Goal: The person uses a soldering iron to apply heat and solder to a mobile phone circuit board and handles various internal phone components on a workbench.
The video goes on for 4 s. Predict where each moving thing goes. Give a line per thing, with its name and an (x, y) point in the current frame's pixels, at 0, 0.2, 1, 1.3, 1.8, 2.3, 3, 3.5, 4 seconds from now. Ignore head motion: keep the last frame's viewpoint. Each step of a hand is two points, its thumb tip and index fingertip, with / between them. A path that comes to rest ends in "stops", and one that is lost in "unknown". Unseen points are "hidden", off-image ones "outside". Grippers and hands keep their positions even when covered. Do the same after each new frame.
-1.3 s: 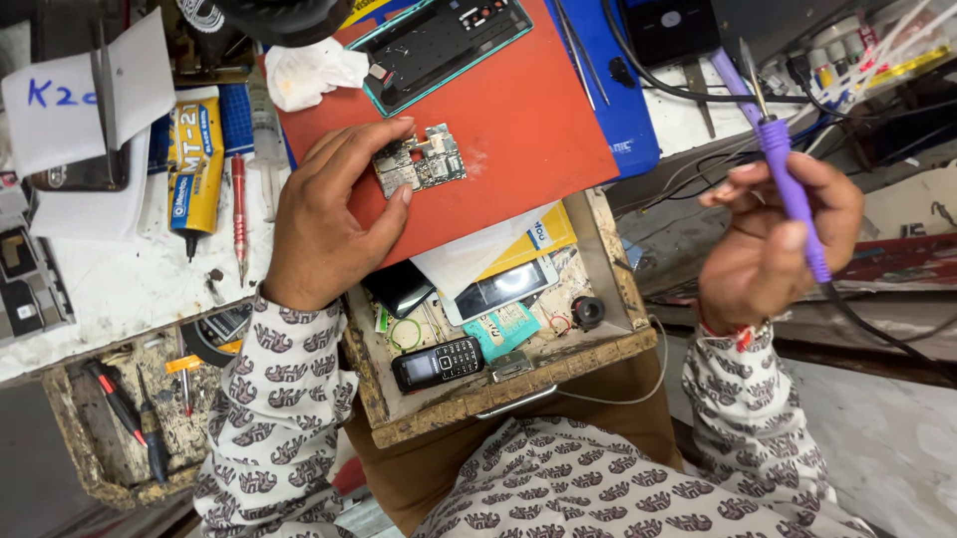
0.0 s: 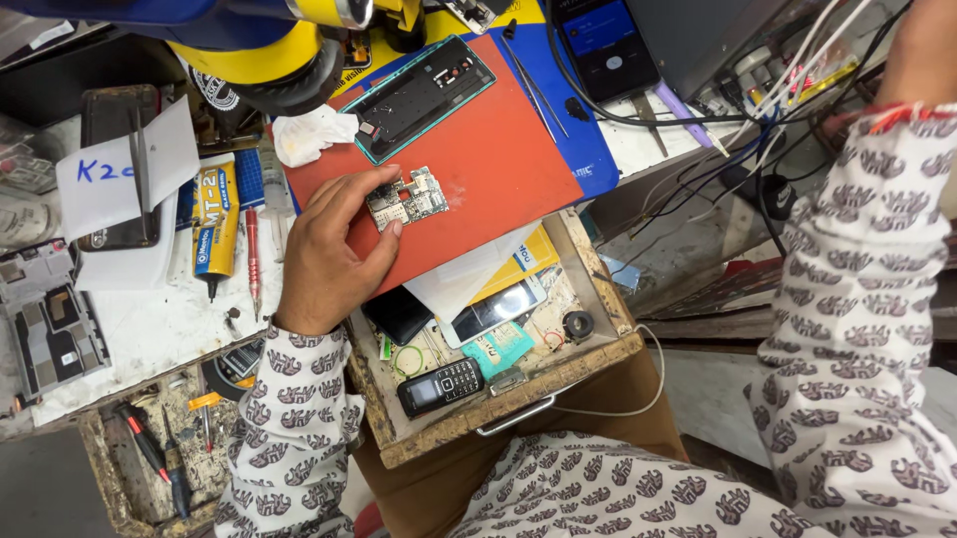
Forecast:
black smartphone with lit screen: (606, 43) (606, 43) (606, 43) (606, 43) (606, 43) (606, 43) (585, 66) (588, 66) (622, 126)
right hand: outside/(872, 3) outside/(870, 3) (861, 26)/(854, 26) (857, 49)/(851, 44) (687, 130)/(713, 86) (636, 103)/(637, 54) (598, 78)/(640, 37) (658, 31)/(656, 20) (713, 184)/(716, 137)

